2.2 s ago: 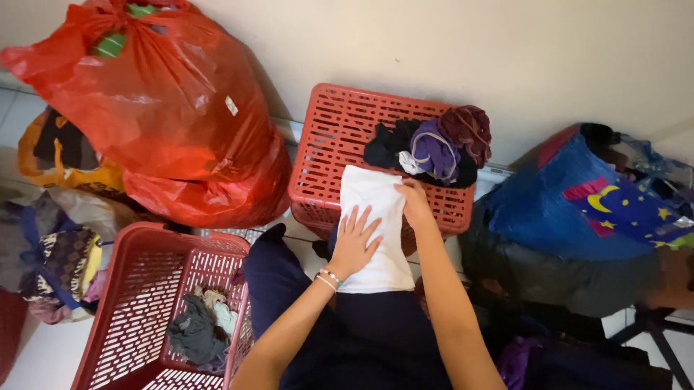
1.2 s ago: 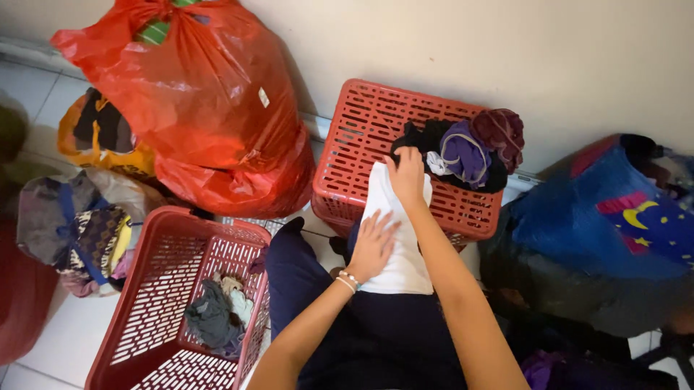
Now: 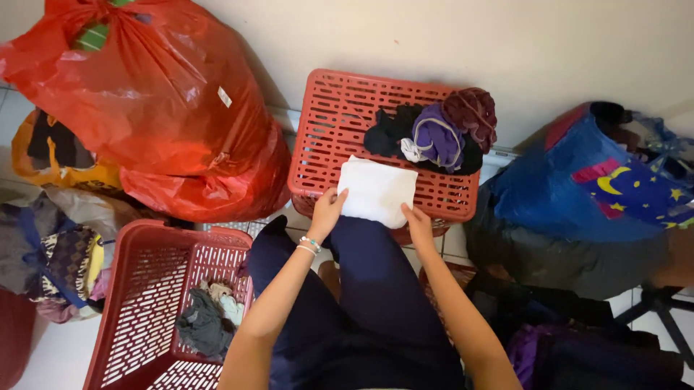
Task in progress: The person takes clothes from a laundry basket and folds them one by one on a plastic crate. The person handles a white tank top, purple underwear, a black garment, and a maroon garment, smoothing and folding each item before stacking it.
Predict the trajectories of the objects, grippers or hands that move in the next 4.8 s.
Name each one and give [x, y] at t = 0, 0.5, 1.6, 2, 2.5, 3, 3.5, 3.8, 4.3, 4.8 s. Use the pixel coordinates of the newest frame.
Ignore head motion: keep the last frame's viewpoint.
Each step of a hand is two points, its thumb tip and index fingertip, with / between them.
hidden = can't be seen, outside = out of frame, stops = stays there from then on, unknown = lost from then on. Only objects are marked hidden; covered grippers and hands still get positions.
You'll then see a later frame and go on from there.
white tank top: [376, 192] [371, 185] [365, 206] [359, 194] [357, 193] [349, 190] [347, 191] [338, 184] [335, 184] [340, 196]
left hand: [347, 191]/[346, 197] [343, 198]/[343, 199] [348, 195]/[346, 186] [339, 185]/[331, 173] [335, 181]/[329, 173] [344, 188]/[345, 170] [327, 180]/[328, 161] [317, 210]/[304, 204] [310, 213]/[300, 199] [315, 217]/[304, 208]
right hand: [404, 205]/[402, 206] [404, 203]/[396, 206] [384, 199]/[382, 193] [383, 189]/[388, 184] [386, 179]/[391, 178] [342, 195]/[351, 169] [371, 202]/[382, 186] [370, 216]/[375, 210] [360, 215]/[368, 207] [377, 208]/[381, 202]

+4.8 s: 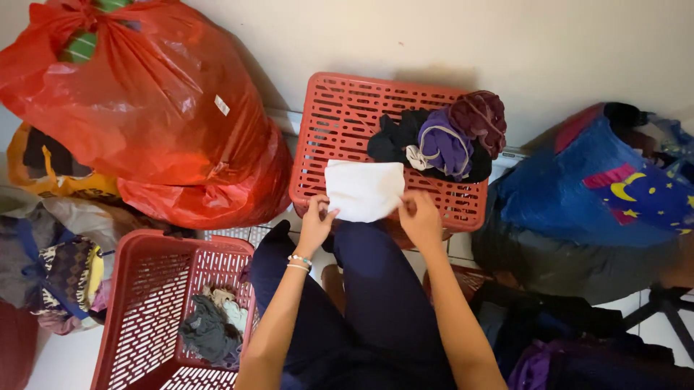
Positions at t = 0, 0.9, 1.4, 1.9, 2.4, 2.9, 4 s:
white tank top: [363, 191] [375, 200] [373, 205] [343, 175] [342, 122] [337, 99] [374, 142]
purple underwear: [446, 144] [446, 144] [446, 144] [446, 144] [446, 144] [446, 144] [419, 257]
black garment: [394, 136] [394, 136] [394, 136] [394, 136] [394, 136] [394, 136] [388, 205]
left hand: [337, 210]/[326, 201] [346, 212]/[343, 214] [343, 211]/[333, 211] [301, 163]/[290, 151] [329, 181]/[317, 161] [331, 177]/[319, 158] [408, 255]/[388, 213]
right hand: [401, 204]/[405, 198] [354, 175]/[356, 169] [356, 178]/[364, 172] [318, 195]/[311, 162] [312, 125]/[318, 93] [353, 106]/[364, 89] [429, 230]/[431, 209]

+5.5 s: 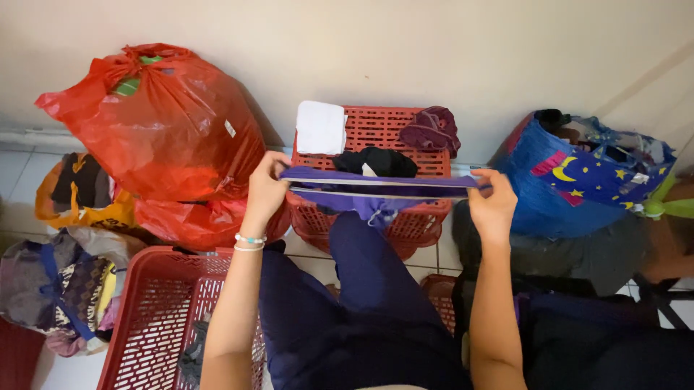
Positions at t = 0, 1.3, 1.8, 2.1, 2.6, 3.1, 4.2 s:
purple underwear: [374, 193] [376, 182] [404, 228] [382, 240] [364, 227] [369, 224] [361, 171]
left hand: [291, 175]/[289, 163] [299, 132]/[298, 125] [387, 217]/[392, 208] [382, 213]/[385, 213] [324, 205]/[328, 185] [312, 211]/[325, 209] [304, 208]/[302, 174]
right hand: [470, 185]/[474, 173] [468, 166]/[453, 173] [443, 168]/[428, 153] [387, 234]/[387, 207] [393, 225]/[395, 203] [414, 209]/[409, 207] [406, 192]/[412, 196]

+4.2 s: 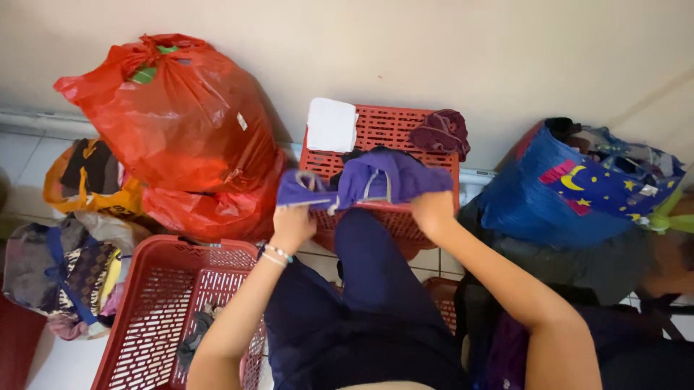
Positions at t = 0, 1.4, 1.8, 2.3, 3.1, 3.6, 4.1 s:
purple underwear: [371, 182] [374, 273] [359, 249] [372, 223] [381, 190] [364, 182] [371, 210]
left hand: [312, 215]/[312, 182] [301, 294]/[315, 254] [310, 281]/[320, 252] [291, 194]/[289, 196] [325, 172]/[335, 163] [360, 173]/[356, 124] [366, 182]/[365, 171]
right hand: [414, 205]/[420, 209] [423, 253]/[421, 253] [420, 253]/[413, 249] [451, 201]/[448, 195] [444, 156]/[450, 150] [386, 212]/[379, 195] [392, 199]/[397, 180]

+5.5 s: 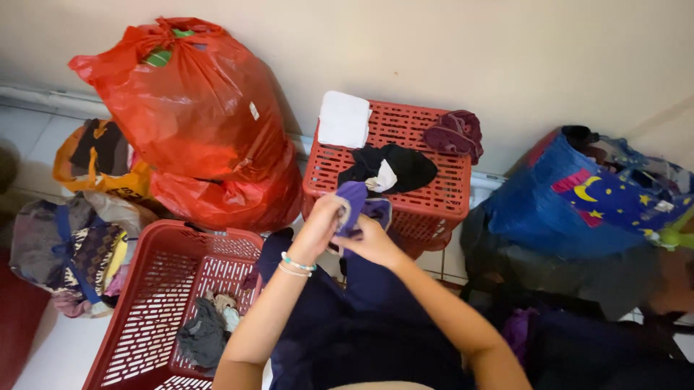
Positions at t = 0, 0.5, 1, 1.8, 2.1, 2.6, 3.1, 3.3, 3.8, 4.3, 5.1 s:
purple underwear: [356, 209] [372, 223] [360, 269] [347, 206] [363, 244] [363, 247] [363, 223] [371, 240] [385, 201] [373, 212] [388, 136]
left hand: [340, 202]/[344, 204] [334, 199]/[350, 202] [369, 266]/[397, 277] [275, 201]/[262, 166] [286, 232]/[279, 204] [268, 268]/[281, 250] [274, 231]/[270, 231] [268, 223]/[257, 220] [285, 238]/[282, 230] [274, 204]/[256, 199] [265, 79]/[262, 73]
right hand: [340, 241]/[341, 221] [398, 197]/[379, 196] [412, 198]/[405, 193] [438, 202]/[434, 191] [432, 249]/[428, 235] [445, 278]/[447, 272] [480, 214]/[479, 223] [470, 215]/[473, 235] [499, 170]/[509, 167] [524, 173]/[530, 167] [518, 117]/[526, 106]

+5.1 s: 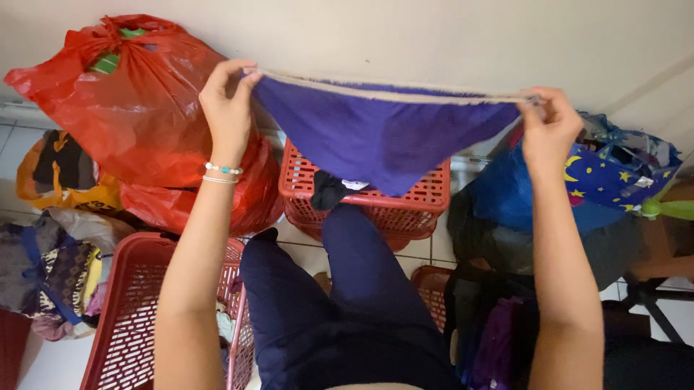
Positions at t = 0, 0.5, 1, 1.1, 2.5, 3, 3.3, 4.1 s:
purple underwear: [385, 130] [375, 188] [373, 213] [373, 213] [380, 197] [383, 186] [385, 190] [381, 205]
left hand: [256, 76]/[252, 69] [297, 224]/[295, 221] [293, 237]/[292, 232] [292, 229]/[291, 225] [388, 186]/[382, 180] [377, 161]/[371, 137] [362, 175]/[368, 158] [344, 228]/[354, 220]
right hand: [520, 105]/[529, 94] [467, 235]/[464, 228] [468, 247]/[465, 240] [469, 240]/[465, 234] [373, 230]/[371, 224] [408, 210]/[420, 194] [415, 194]/[421, 177] [408, 245]/[405, 235]

